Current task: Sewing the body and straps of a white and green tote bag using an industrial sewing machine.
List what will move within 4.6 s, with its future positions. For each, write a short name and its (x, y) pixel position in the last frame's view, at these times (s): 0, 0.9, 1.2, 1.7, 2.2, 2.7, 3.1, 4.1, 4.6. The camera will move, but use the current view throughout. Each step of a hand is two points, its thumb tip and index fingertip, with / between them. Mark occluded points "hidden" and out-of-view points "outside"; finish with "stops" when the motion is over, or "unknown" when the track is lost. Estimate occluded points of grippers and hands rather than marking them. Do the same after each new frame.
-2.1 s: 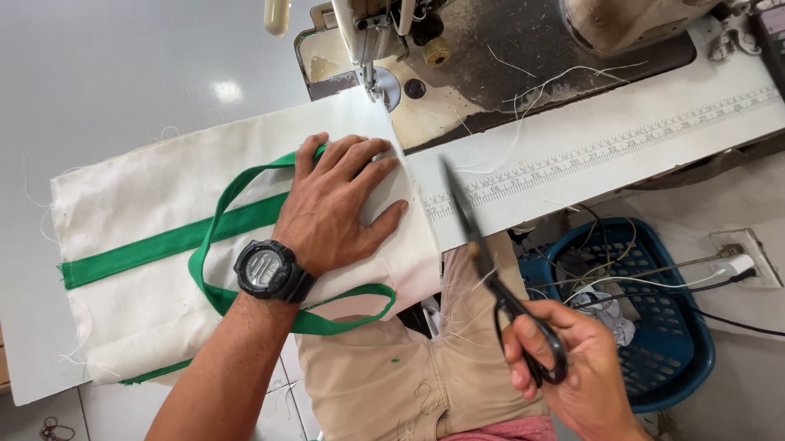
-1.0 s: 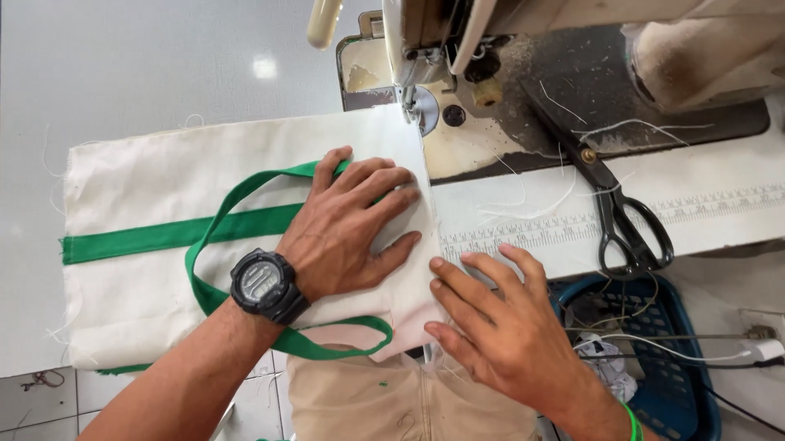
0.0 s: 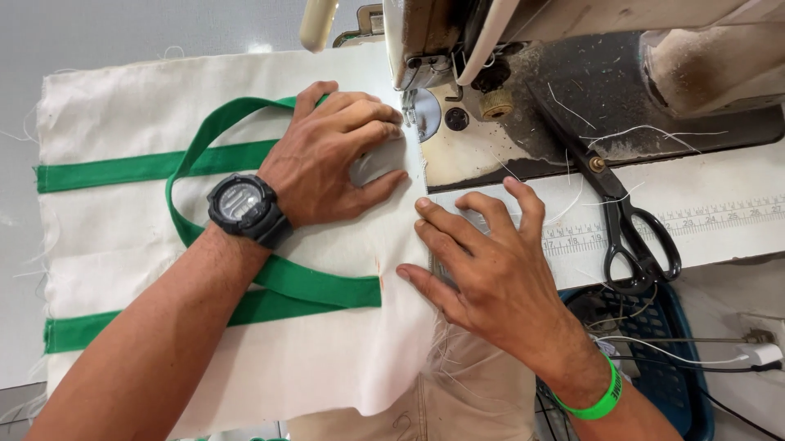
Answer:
white tote bag with green straps: (235, 235) (263, 256) (263, 238) (268, 240) (272, 243) (274, 255) (275, 257) (268, 235) (271, 235)
left hand: (404, 177)/(395, 143) (413, 374)/(415, 364) (428, 382)/(431, 369) (434, 403)/(439, 386) (434, 379)/(445, 360) (435, 378)/(442, 369) (430, 383)/(433, 376) (422, 290)/(423, 239) (421, 270)/(385, 273)
right hand: (398, 269)/(420, 231) (520, 351)/(533, 302) (453, 374)/(442, 349) (439, 368)/(447, 372) (452, 368)/(452, 373) (466, 366)/(476, 359) (470, 337)/(477, 333) (462, 348)/(446, 336) (469, 353)/(452, 340)

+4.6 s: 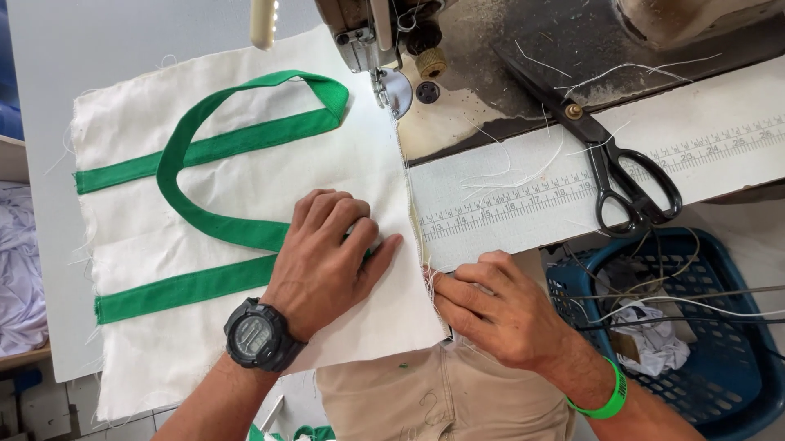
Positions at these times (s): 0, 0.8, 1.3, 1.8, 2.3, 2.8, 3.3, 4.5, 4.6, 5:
white tote bag with green straps: (255, 218) (260, 210) (262, 201) (251, 174) (238, 143) (230, 120) (221, 122) (228, 116) stops
left hand: (399, 235)/(366, 243) (414, 248)/(410, 215) (413, 233)/(411, 195) (402, 202)/(401, 165) (392, 164)/(390, 135) (385, 144)/(383, 144) (394, 224)/(394, 217) (395, 218)/(391, 213) (395, 216)/(390, 215) (395, 210)/(392, 197)
right hand: (452, 307)/(439, 299) (443, 303)/(450, 303) (448, 278)/(444, 280) (448, 251)/(434, 254) (429, 214)/(422, 222) (418, 199)/(412, 192) (411, 213)/(419, 211) (424, 223)/(426, 216) (424, 223)/(430, 222) (425, 230)/(428, 221)

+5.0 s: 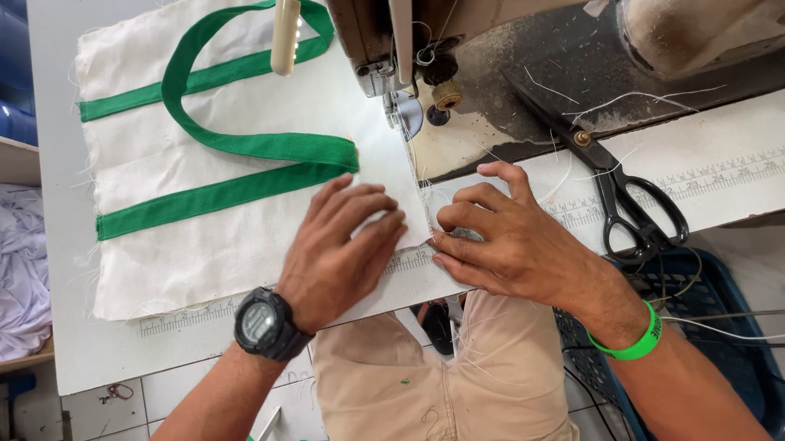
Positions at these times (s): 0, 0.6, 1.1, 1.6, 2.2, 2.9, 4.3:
white tote bag with green straps: (245, 137) (236, 135) (246, 135) (246, 129) (240, 126) (224, 108) (208, 101)
left hand: (405, 232)/(402, 220) (408, 228)/(401, 205) (423, 245)/(404, 234) (424, 263)/(414, 229) (415, 238)/(404, 207) (405, 185)/(390, 161) (397, 153)/(382, 140)
right hand: (434, 252)/(438, 244) (432, 256)/(433, 240) (435, 257)/(438, 241) (436, 255)/(437, 239) (424, 249)/(422, 212) (408, 204)/(409, 158) (437, 246)/(455, 169)

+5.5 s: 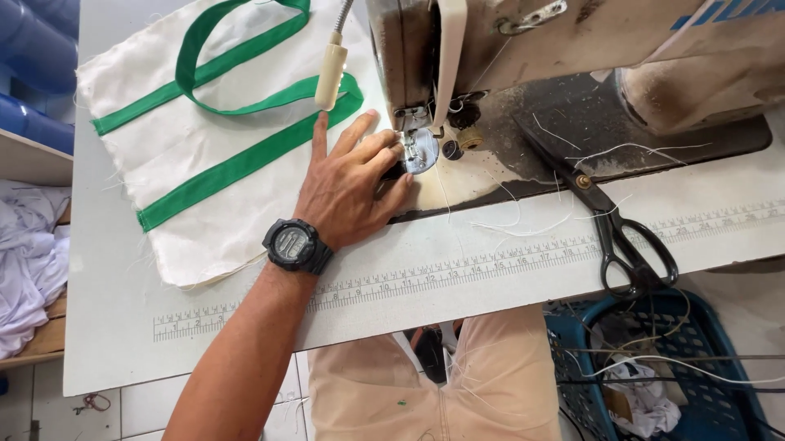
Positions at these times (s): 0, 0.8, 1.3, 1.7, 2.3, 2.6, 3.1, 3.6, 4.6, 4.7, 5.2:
white tote bag with green straps: (233, 123) (230, 125) (289, 326) (281, 330) (284, 326) (266, 322) (288, 331) (272, 315) (272, 297) (272, 291) (283, 291)
left hand: (410, 177)/(401, 159) (374, 148)/(361, 119) (349, 265)/(315, 258) (328, 284)/(317, 214) (399, 280)/(402, 222) (378, 272)/(389, 222) (410, 292)/(418, 238) (418, 308)/(419, 244) (413, 271)/(419, 209) (413, 265)/(419, 205) (447, 422)/(420, 370)

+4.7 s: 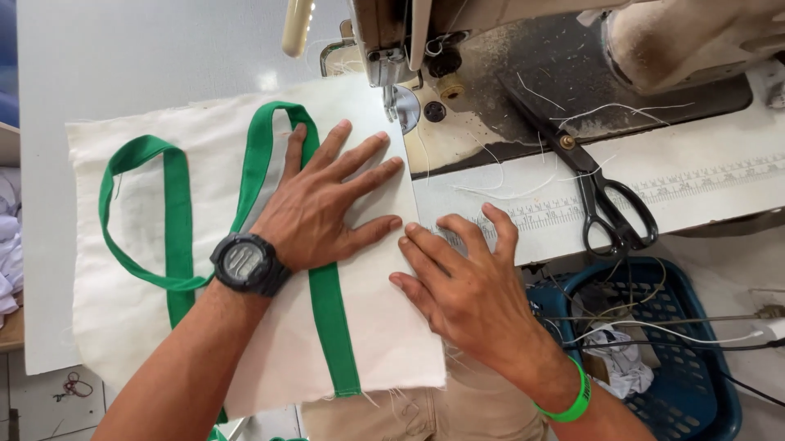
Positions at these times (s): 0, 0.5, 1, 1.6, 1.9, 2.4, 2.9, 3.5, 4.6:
white tote bag with green straps: (248, 251) (261, 253) (265, 255) (252, 236) (246, 227) (243, 195) (245, 187) (245, 188) (243, 194)
left hand: (395, 225)/(401, 163) (431, 378)/(403, 329) (398, 289)/(397, 281) (410, 272)/(403, 217) (404, 261)/(398, 206) (392, 220)/(390, 168) (391, 234)/(393, 216) (416, 267)/(406, 243) (393, 259)/(403, 240)
right hand: (395, 276)/(405, 243) (417, 405)/(427, 370) (459, 344)/(449, 321) (416, 276)/(421, 266) (408, 263)/(415, 254) (401, 217)/(407, 214) (438, 316)/(431, 295) (431, 314)/(440, 317) (453, 299)/(440, 278)

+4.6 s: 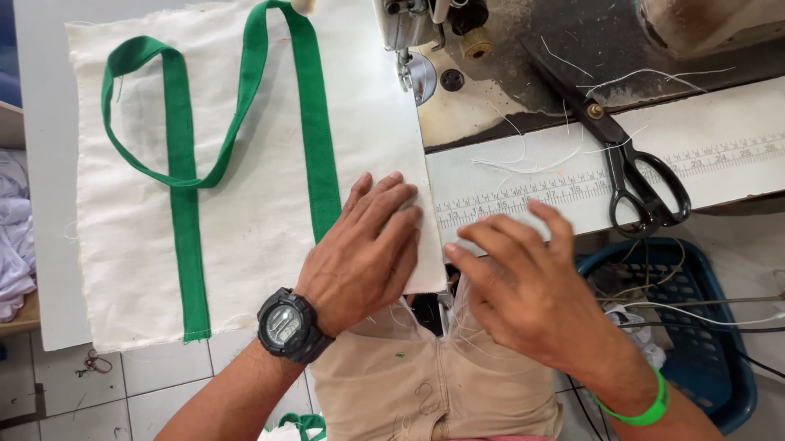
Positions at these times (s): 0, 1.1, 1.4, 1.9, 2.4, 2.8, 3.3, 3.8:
white tote bag with green straps: (251, 165) (247, 130) (245, 107) (240, 64) (235, 39) (229, 19) (222, 8) outside
left hand: (408, 234)/(420, 215) (423, 201)/(428, 181) (420, 177)/(424, 157) (403, 134)/(390, 120) (397, 100)/(387, 90) (393, 74)/(390, 61) (384, 43)/(378, 28) (387, 56)/(382, 0)
right hand: (471, 276)/(459, 254) (422, 267)/(433, 238) (423, 242)/(430, 211) (424, 193)/(422, 173) (424, 164)/(421, 140) (423, 148)/(419, 114) (464, 163)/(467, 100) outside

